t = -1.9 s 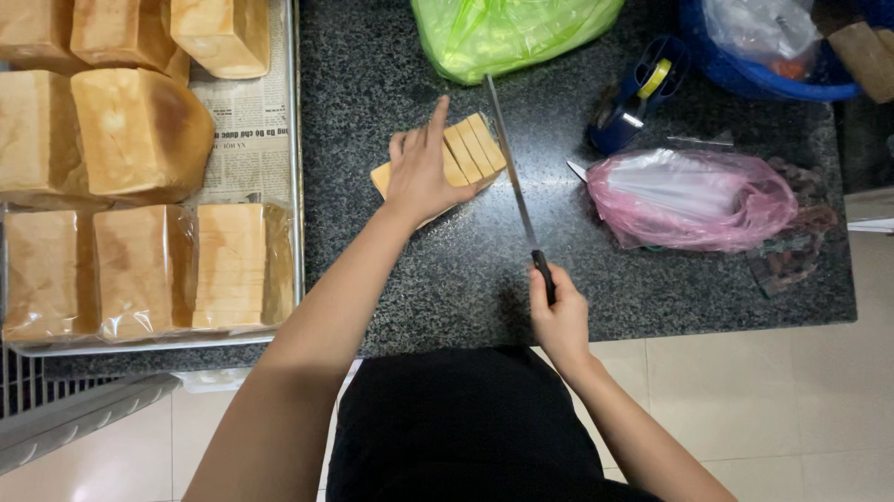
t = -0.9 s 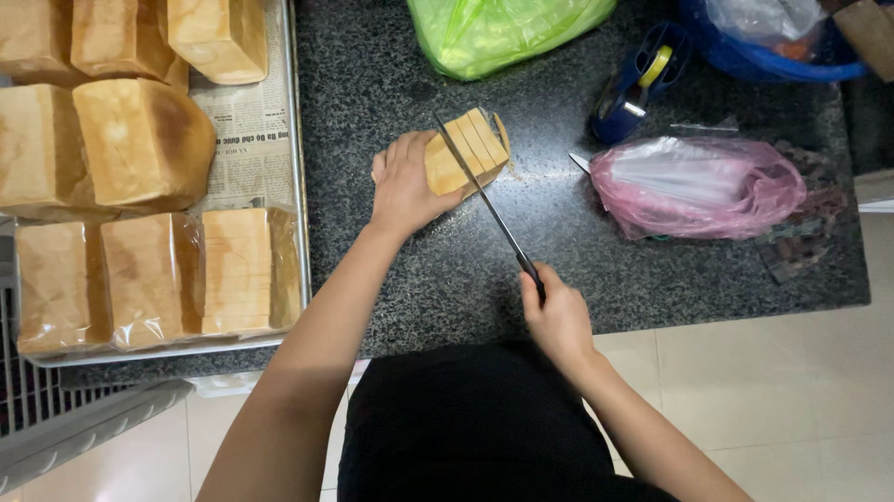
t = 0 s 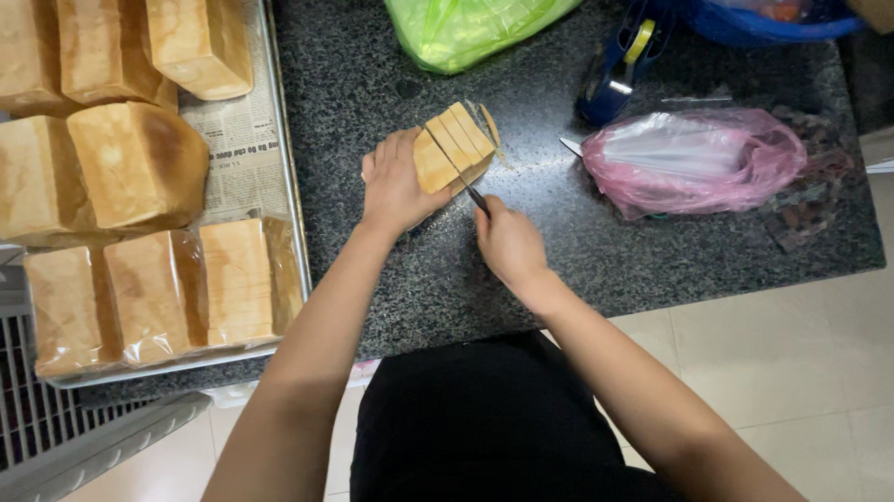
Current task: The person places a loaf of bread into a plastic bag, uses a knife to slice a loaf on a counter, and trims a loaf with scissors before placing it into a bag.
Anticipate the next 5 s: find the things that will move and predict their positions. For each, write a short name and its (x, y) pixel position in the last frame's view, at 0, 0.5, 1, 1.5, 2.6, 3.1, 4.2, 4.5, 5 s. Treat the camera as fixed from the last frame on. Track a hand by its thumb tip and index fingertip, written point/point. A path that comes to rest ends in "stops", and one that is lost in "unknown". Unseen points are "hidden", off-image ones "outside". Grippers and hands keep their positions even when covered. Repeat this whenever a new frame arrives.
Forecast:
long black-handled bread knife: (455, 172) (446, 163) (451, 174) (467, 200) (480, 219) (452, 174) (437, 168) (481, 230) (469, 213)
right hand: (478, 211)/(486, 207) (474, 208)/(483, 204) (479, 216)/(486, 217) (499, 247)/(506, 240) (515, 276)/(521, 263) (478, 220)/(486, 219) (467, 213)/(476, 211) (510, 279)/(516, 272) (500, 261)/(511, 257)

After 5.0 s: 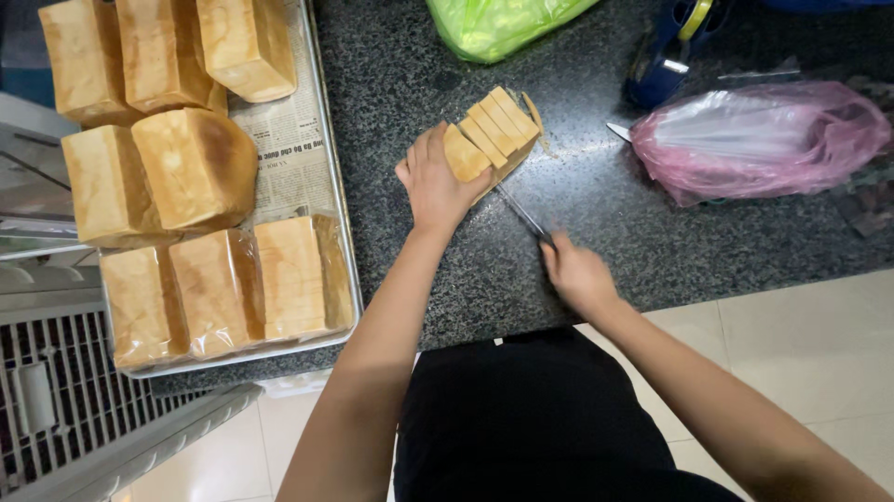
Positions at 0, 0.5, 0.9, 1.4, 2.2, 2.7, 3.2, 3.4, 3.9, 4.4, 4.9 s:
long black-handled bread knife: (511, 202) (500, 163) (516, 203) (491, 180) (516, 217) (522, 227) (522, 227) (529, 217) (524, 216) (524, 220) (490, 190)
left hand: (489, 175)/(443, 123) (487, 187)/(444, 126) (482, 188)/(443, 131) (481, 190)/(439, 132) (478, 190)/(443, 135) (481, 189)/(441, 137) (484, 183)/(437, 136) (486, 189)/(440, 135) (483, 193)/(444, 138) stops
right hand: (545, 249)/(556, 244) (547, 229)/(554, 223) (567, 267)/(573, 261) (537, 239)/(544, 233) (549, 263)/(556, 256) (557, 273)/(565, 268) (559, 278)/(570, 272) (571, 276)/(579, 268) (566, 273)/(575, 263) (558, 272)/(571, 262) (526, 233)/(536, 231)

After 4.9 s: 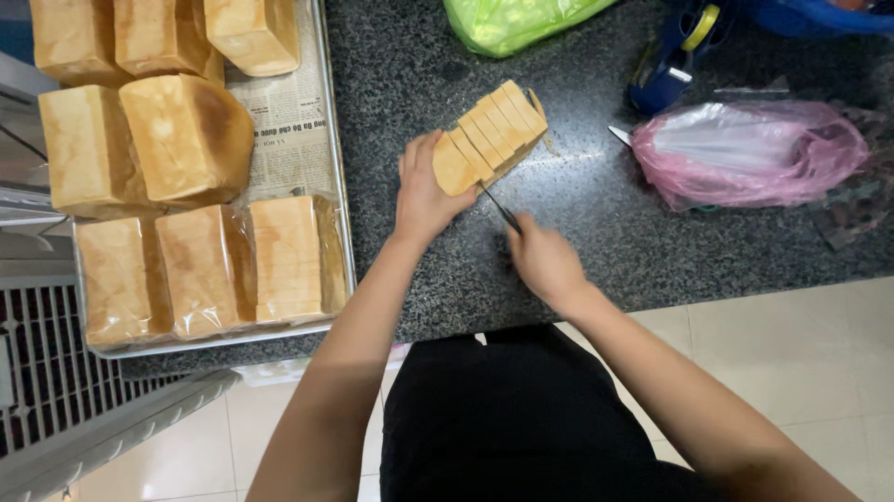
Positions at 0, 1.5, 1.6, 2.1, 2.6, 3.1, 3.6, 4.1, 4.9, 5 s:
long black-handled bread knife: (479, 184) (507, 216) (490, 196) (510, 230) (510, 236) (488, 219) (472, 184) (491, 225) (447, 172) (456, 183)
left hand: (472, 188)/(437, 129) (471, 193)/(436, 132) (472, 196)/(437, 134) (471, 196)/(436, 131) (472, 194)/(432, 133) (470, 191)/(427, 132) (433, 165)/(400, 146) (434, 161)/(409, 146) stops
right hand: (512, 230)/(521, 229) (544, 275)/(554, 269) (524, 247)/(535, 246) (542, 288)/(550, 282) (537, 287)/(549, 282) (520, 271)/(532, 268) (511, 253)/(521, 248) (529, 289)/(541, 283) (482, 229)/(495, 225) (488, 237)/(502, 233)

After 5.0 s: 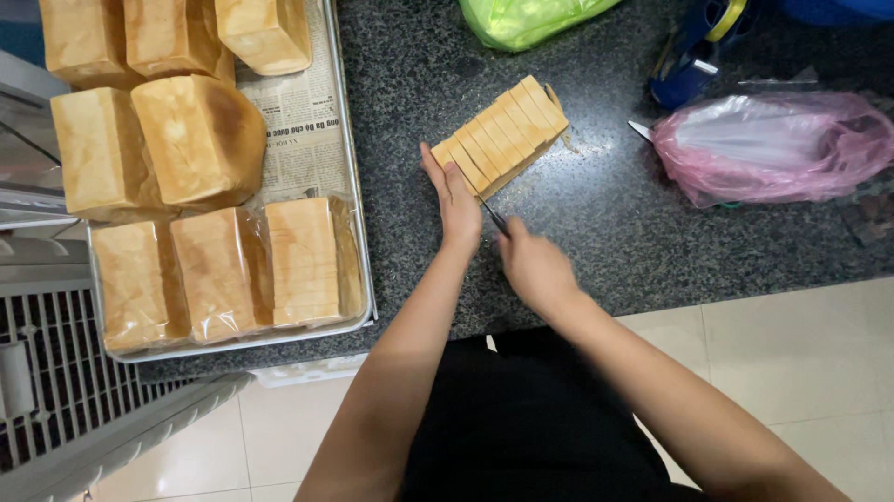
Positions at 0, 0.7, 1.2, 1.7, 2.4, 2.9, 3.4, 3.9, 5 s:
sliced bread loaf: (499, 137) (500, 142) (495, 141) (514, 145) (528, 145) (533, 161) (509, 140) (495, 153) (378, 227)
long black-handled bread knife: (468, 185) (500, 236) (490, 230) (577, 173) (644, 169) (628, 183) stops
left hand: (444, 165)/(422, 148) (446, 169)/(422, 149) (441, 166)/(415, 147) (512, 187)/(446, 132) (565, 177)/(529, 83) (513, 143)/(450, 110) (455, 170)/(449, 158) (430, 190)/(416, 167) (430, 255)/(384, 209)
right hand: (501, 239)/(515, 235) (530, 283)/(542, 273) (526, 282)/(538, 279) (588, 229)/(596, 227) (637, 228)/(663, 197) (612, 129)/(605, 124) (579, 100)/(566, 99) (566, 146)/(553, 125) (441, 211)/(411, 218)

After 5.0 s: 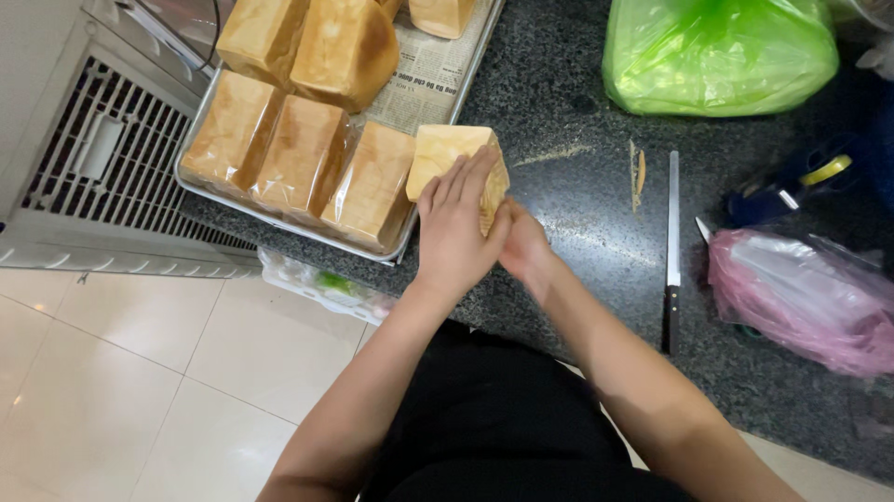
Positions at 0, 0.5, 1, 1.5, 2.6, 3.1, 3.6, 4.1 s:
sliced bread loaf: (458, 174) (441, 183) (488, 191) (564, 205) (561, 205) (547, 180) (560, 183) (531, 175)
green-handled scissors: (707, 234) (707, 234) (707, 234) (707, 234) (707, 234) (707, 234) (707, 234) (712, 276)
pink bag of clear plastic bags: (807, 298) (807, 298) (807, 298) (807, 298) (807, 298) (816, 284) outside outside
left hand: (503, 211)/(487, 151) (454, 201)/(413, 156) (433, 193)/(432, 187) (477, 194)/(527, 198) (515, 180)/(577, 180) (508, 166)/(567, 163) (519, 165)/(578, 167) (495, 167)/(539, 162)
right hand: (504, 195)/(474, 190) (486, 190)/(466, 187) (542, 204)/(552, 180) (558, 246)/(587, 199) (649, 216)/(630, 193) (708, 261)/(733, 236) (745, 281)/(757, 262) (718, 303)/(739, 286)

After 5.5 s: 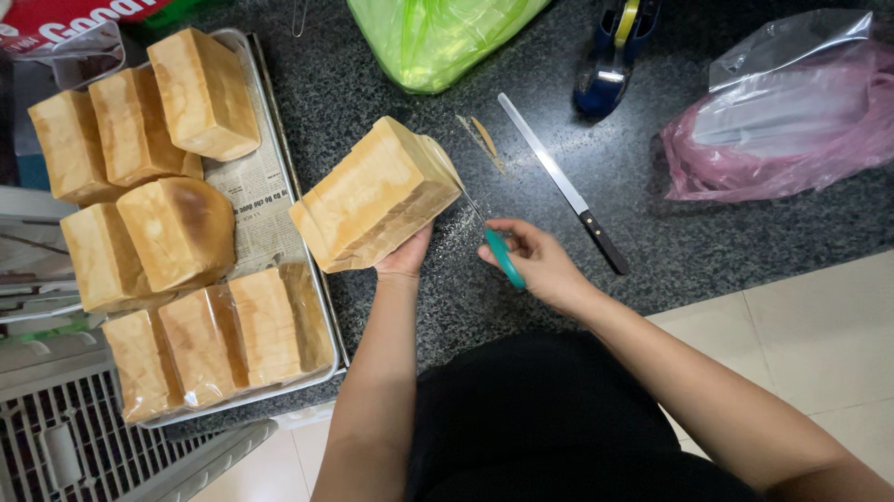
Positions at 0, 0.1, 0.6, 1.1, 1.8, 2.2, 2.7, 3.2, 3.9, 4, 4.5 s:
sliced bread loaf: (376, 195) (374, 195) (376, 199) (390, 201) (396, 201) (395, 202) (380, 236) (397, 282) (389, 299) (381, 304) (402, 287)
green-handled scissors: (482, 223) (481, 222) (487, 226) (481, 208) (481, 200) (488, 212) (614, 164) (634, 174) stops
left hand: (361, 208)/(390, 177) (359, 208)/(388, 178) (356, 212)/(387, 182) (369, 211)/(400, 186) (375, 211)/(405, 190) (370, 217)/(407, 191) (352, 248)/(384, 216) (344, 287)/(375, 265) (292, 281)/(355, 268) (283, 280)/(346, 272) (290, 261)/(332, 249)
right hand: (480, 253)/(486, 227) (481, 255)/(485, 228) (485, 258)/(487, 231) (478, 239)/(486, 216) (482, 228)/(489, 210) (483, 238)/(489, 213) (620, 198)/(636, 163) (448, 220)/(450, 230) (436, 274)/(418, 277) (431, 280)/(419, 277) (423, 283)/(417, 274)

